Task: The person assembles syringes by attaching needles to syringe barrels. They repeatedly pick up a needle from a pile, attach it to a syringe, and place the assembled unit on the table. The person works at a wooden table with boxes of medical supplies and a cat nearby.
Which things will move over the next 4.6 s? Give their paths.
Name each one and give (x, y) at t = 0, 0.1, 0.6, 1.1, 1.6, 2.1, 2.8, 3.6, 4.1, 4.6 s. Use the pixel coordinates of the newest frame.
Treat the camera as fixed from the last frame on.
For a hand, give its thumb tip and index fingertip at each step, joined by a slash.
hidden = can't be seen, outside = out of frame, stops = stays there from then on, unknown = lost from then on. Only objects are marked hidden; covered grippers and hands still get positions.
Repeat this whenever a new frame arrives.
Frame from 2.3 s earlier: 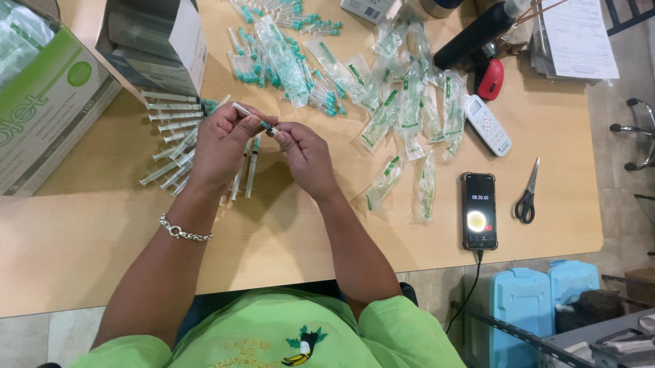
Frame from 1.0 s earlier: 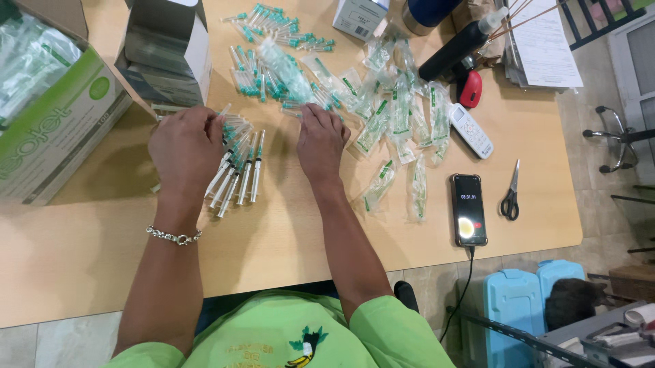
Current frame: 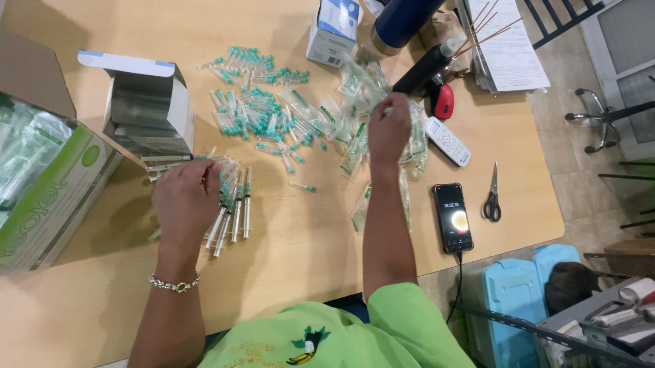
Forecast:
plastic syringe: (208, 169) (205, 168) (189, 192) stops
clear syringe wrapper: (362, 87) (375, 80) (387, 82) hidden hidden hidden hidden hidden hidden hidden
plastic syringe: hidden hidden hidden hidden hidden outside (130, 188) (259, 226) (265, 204) (211, 208)
clear syringe wrapper: hidden hidden hidden hidden outside outside (130, 182) (259, 226) (263, 217) (227, 214)
left hand: (218, 165)/(213, 166) (212, 164)/(207, 165) (76, 186)/(80, 195) (31, 174)/outside (4, 175)/outside outside (219, 226)/(220, 218) (252, 227)/(236, 239) (260, 229)/(251, 230) (213, 202)/(218, 199)
right hand: (382, 104)/(382, 103) (393, 103)/(398, 104) (390, 103)/(386, 98) (302, 184)/(297, 175) (292, 183)/(290, 175) (278, 188)/(276, 178) (224, 227)/(217, 197) (271, 229)/(270, 218) (276, 210)/(274, 203) (268, 222)/(270, 219)

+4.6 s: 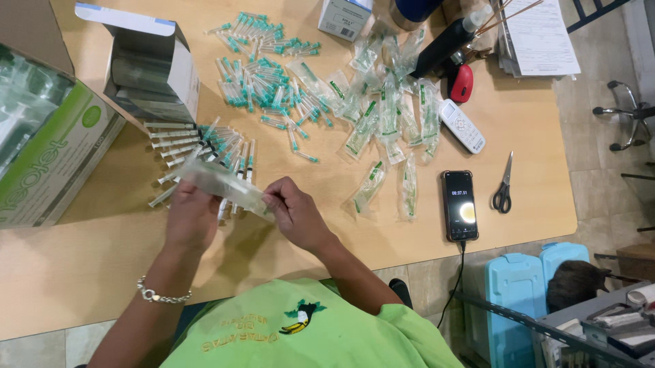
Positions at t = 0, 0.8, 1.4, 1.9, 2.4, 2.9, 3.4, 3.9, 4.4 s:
plastic syringe: (210, 179) (182, 189) (235, 185) (251, 188) (258, 190) (277, 196) (269, 199) stops
clear syringe wrapper: (225, 186) (398, 76) hidden hidden hidden hidden hidden hidden hidden
capped needle with teal hub: (306, 156) (306, 156) (305, 153) (289, 165) (280, 172) (282, 171) (265, 165) stops
clear syringe wrapper: hidden hidden hidden hidden hidden hidden hidden (19, 109) (252, 197)
left hand: (213, 172)/(217, 170) (169, 180)/(182, 180) (234, 186)/(244, 179) (246, 191)/(257, 184) (250, 195)/(260, 186) (274, 212)/(261, 189) (34, 131)/outside outside (233, 206)/(225, 196)
right hand: (266, 197)/(269, 194) (400, 83)/(403, 88) (311, 161)/(313, 152) (282, 168)/(284, 162) (271, 175)/(275, 169) (276, 171)/(283, 164) (266, 171)/(271, 171) (262, 174)/(266, 166) (269, 200)/(266, 189)

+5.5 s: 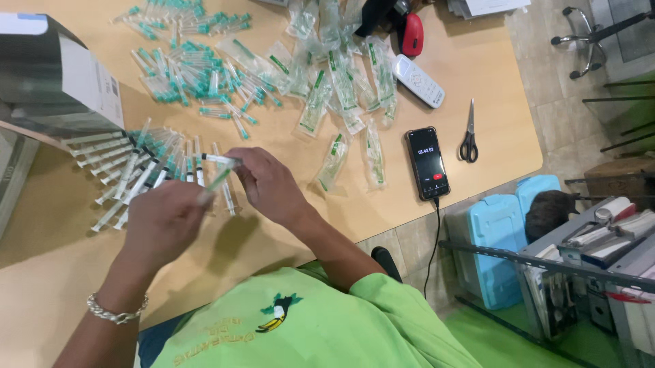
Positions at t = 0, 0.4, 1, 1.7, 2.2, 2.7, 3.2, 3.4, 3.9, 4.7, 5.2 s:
plastic syringe: (219, 159) (201, 181) (99, 186) (143, 193) (151, 194) (168, 193) (187, 188) (197, 189) (200, 189) (248, 197) (240, 196)
clear syringe wrapper: (217, 182) (201, 200) (313, 65) (360, 29) (365, 48) (359, 53) hidden hidden hidden hidden hidden
capped needle with teal hub: (241, 127) (241, 127) (241, 127) (241, 127) (241, 127) (241, 127) (230, 149) (220, 165) (219, 171) (253, 168) (229, 158)
left hand: (199, 203)/(202, 203) (203, 186)/(212, 179) (89, 181)/(105, 184) (133, 188)/(147, 192) (138, 187)/(153, 191) (154, 184)/(170, 189) (183, 188)/(193, 178) (193, 193)/(200, 179) (194, 197)/(199, 179) (211, 210)/(198, 193) (207, 212)/(201, 199)
right hand: (237, 170)/(231, 158) (225, 186)/(227, 174) (336, 97)/(338, 82) (374, 55)/(364, 44) (382, 63)/(377, 54) (256, 125)/(256, 114) (215, 157)/(216, 149) (214, 164)/(210, 161) (214, 167)/(212, 169) (238, 168)/(255, 173) (241, 136)/(251, 128)

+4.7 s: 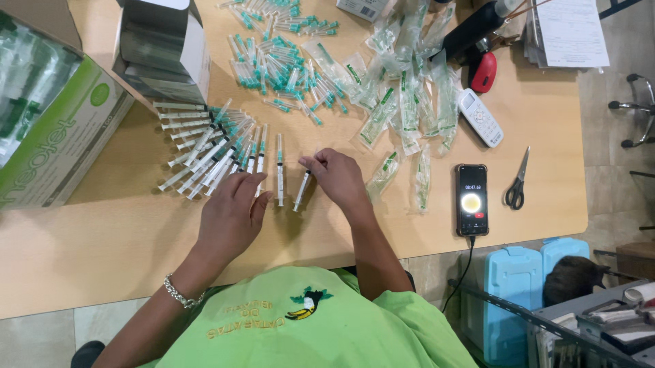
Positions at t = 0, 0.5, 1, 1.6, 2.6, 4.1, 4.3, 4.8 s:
capped needle with teal hub: (311, 164) (292, 148) stops
plastic syringe: hidden hidden hidden (25, 85) (262, 169) (243, 147) (151, 128) (175, 161)
clear syringe wrapper: hidden hidden outside (13, 77) (258, 171) (259, 150) (340, 85) (410, 51)
left hand: (270, 194)/(263, 175) (266, 196)/(264, 182) outside outside (255, 173)/(258, 164) (239, 140)/(241, 144) (142, 121)/(155, 128) (171, 154)/(184, 160)
right hand: (301, 161)/(314, 168) (311, 131)/(321, 126) (300, 133)/(301, 131) (289, 142)/(293, 133) (282, 171)/(276, 160) (299, 162)/(298, 160) (363, 126)/(360, 125) (429, 80)/(429, 76)

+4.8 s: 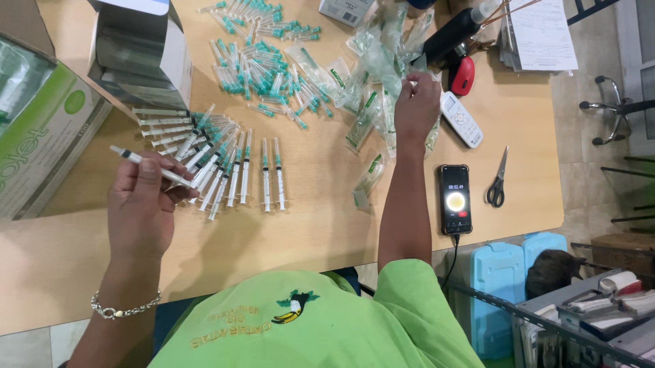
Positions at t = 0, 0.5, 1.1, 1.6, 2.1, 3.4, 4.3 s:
plastic syringe: (156, 169) (172, 171) (191, 179) (220, 176) (234, 178) (268, 188) (276, 197)
clear syringe wrapper: (389, 56) (387, 57) (350, 49) stops
capped needle with teal hub: (297, 120) (297, 120) (297, 120) (291, 125) (254, 161) (280, 170) (266, 164)
left hand: (152, 162)/(166, 167) (172, 163)/(187, 172) (192, 164)/(207, 171) (220, 177)/(233, 169) (231, 184)/(240, 173) (265, 194)/(271, 194) outside
right hand: (409, 84)/(409, 80) (411, 84)/(411, 74) (347, 104)/(352, 105) (291, 139)/(288, 127) (253, 162)/(254, 155) (272, 171)/(270, 165) (275, 174)/(279, 174)

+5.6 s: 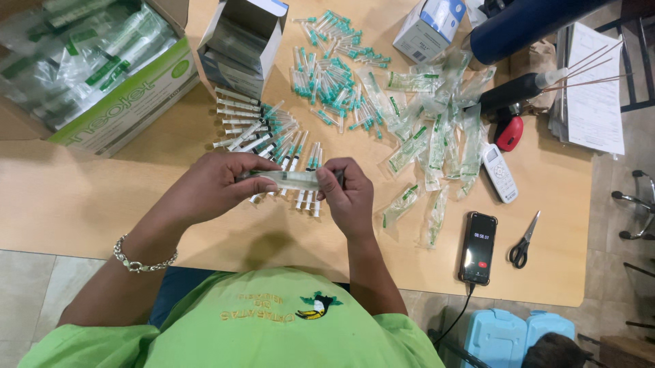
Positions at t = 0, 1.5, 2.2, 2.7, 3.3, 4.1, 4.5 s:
plastic syringe: (290, 180) (304, 158) (225, 143) (241, 145) (255, 155) (271, 160) (282, 172)
clear syringe wrapper: (290, 180) (293, 174) (430, 103) (457, 104) (461, 95) hidden hidden
capped needle with teal hub: hidden hidden (345, 119) (345, 119) (345, 119) (354, 118) (306, 162)
left hand: (276, 184)/(281, 169) (284, 169)/(293, 161) (211, 128)/(224, 136) (233, 132)/(241, 143) (248, 139)/(256, 152) (269, 161)/(281, 159) (283, 175)/(287, 164)
right hand: (323, 170)/(323, 173) (318, 172)/(320, 164) (429, 128)/(437, 134) (443, 117)/(442, 119) (459, 114)/(456, 111) (361, 123)/(360, 120) (310, 160)/(308, 155)

